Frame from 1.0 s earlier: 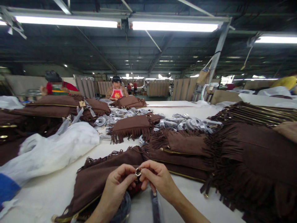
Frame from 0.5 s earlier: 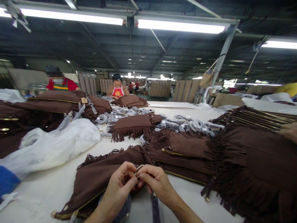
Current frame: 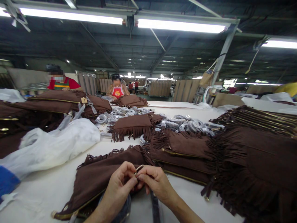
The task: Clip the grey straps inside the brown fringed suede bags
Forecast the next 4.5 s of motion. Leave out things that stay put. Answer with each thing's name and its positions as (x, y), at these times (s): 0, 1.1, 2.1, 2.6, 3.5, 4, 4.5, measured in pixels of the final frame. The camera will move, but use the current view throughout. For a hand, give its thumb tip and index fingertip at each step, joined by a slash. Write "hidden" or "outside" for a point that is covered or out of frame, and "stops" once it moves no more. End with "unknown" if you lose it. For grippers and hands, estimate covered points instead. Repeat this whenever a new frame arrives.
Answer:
brown fringed suede bag: (102, 177) (102, 177) (109, 179) (104, 188) (104, 177) (109, 172) (106, 159)
coiled grey strap: (122, 209) (115, 210) hidden hidden hidden hidden hidden
left hand: (140, 177)/(135, 176) (133, 171)/(134, 168) (84, 196)/(94, 192) outside (47, 207)/(58, 209) (101, 188)/(108, 176) (94, 140)/(97, 142)
right hand: (138, 176)/(136, 181) (140, 176)/(136, 180) (114, 185)/(107, 185) outside (161, 189)/(153, 195) (145, 189)/(136, 173) (138, 154)/(141, 159)

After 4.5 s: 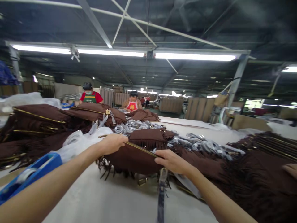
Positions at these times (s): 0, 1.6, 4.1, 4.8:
brown fringed suede bag: (132, 159) (130, 181) (162, 145) (162, 145)
brown fringed suede bag: (148, 136) (148, 136) (127, 155) (118, 164)
right hand: (157, 160)/(159, 165) (173, 202)/(166, 194) (137, 168)/(134, 167) (121, 168)/(119, 156)

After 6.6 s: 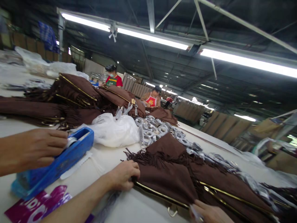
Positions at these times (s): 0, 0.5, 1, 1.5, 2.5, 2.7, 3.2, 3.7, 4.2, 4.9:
brown fringed suede bag: (162, 181) (172, 178) (166, 182) (172, 184) (182, 185) (182, 185) (177, 183) (175, 177) (170, 176) (170, 176)
left hand: (132, 184)/(137, 184) (106, 194)/(110, 200) (115, 144)/(119, 143) (114, 147)/(117, 147) (188, 198)/(172, 210) outside (154, 169)/(155, 175) (156, 163)/(154, 167) (153, 162)/(152, 166) (153, 162)/(153, 165)

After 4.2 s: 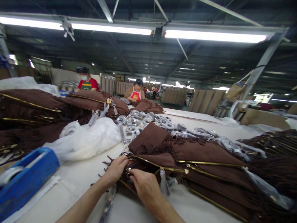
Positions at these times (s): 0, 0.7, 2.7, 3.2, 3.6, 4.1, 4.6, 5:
brown fringed suede bag: (148, 170) (148, 169) hidden hidden hidden (151, 172) (157, 170) (160, 171)
coiled grey strap: hidden hidden hidden (135, 126) (120, 125) (112, 161) (101, 159) (103, 155)
left hand: (130, 162)/(130, 165) (129, 161)/(131, 164) (131, 140)/(130, 139) (138, 125)/(136, 123) (118, 126)/(115, 117) (103, 177)/(119, 168) (97, 173)/(108, 172) (107, 160)/(107, 162)

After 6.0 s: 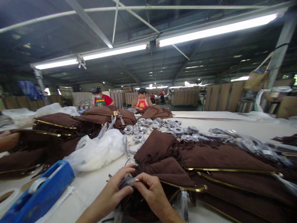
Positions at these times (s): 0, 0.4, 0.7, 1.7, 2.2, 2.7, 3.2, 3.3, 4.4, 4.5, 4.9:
coiled grey strap: (126, 183) (129, 183) (126, 184) (127, 188) (130, 188) (128, 192) (123, 200) (123, 200) (121, 193) (126, 187) (126, 184)
left hand: (133, 187)/(136, 176) (132, 180)/(129, 191) (127, 182)/(126, 191) (133, 183)/(137, 188) (133, 183)/(132, 194) (136, 190)/(135, 197) (134, 188)/(138, 187) (134, 190)/(137, 190) (129, 176)/(130, 181) stops
right hand: (134, 181)/(134, 188) (134, 180)/(138, 188) (137, 177)/(142, 185) (140, 174)/(142, 183) (141, 175)/(145, 184) (139, 178)/(143, 188) (142, 175)/(146, 185) (142, 175)/(145, 185) (135, 188)/(135, 177) (135, 189)/(135, 179) (135, 186)/(141, 187)

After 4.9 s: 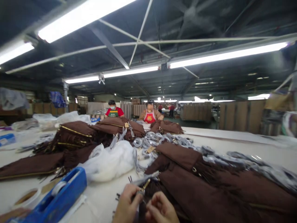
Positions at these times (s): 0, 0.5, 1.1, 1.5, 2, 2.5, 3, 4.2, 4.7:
coiled grey strap: (138, 201) (141, 204) (143, 205) (145, 206) (147, 208) (142, 210) (139, 206) (132, 207) (131, 209)
left hand: (142, 194)/(143, 198) (144, 196)/(146, 202) (144, 195)/(147, 199) (145, 196)/(149, 197) (144, 206)/(154, 202) (142, 201)/(150, 201) (145, 198)/(148, 200) (150, 208)/(151, 199) (150, 208)/(151, 204)
right hand: (150, 204)/(155, 208) (149, 199)/(156, 205) (149, 199)/(158, 205) (147, 199)/(156, 204) (148, 201)/(157, 205) (148, 211)/(147, 214) (157, 201)/(158, 206) (152, 203)/(151, 209) (152, 206)/(150, 210)

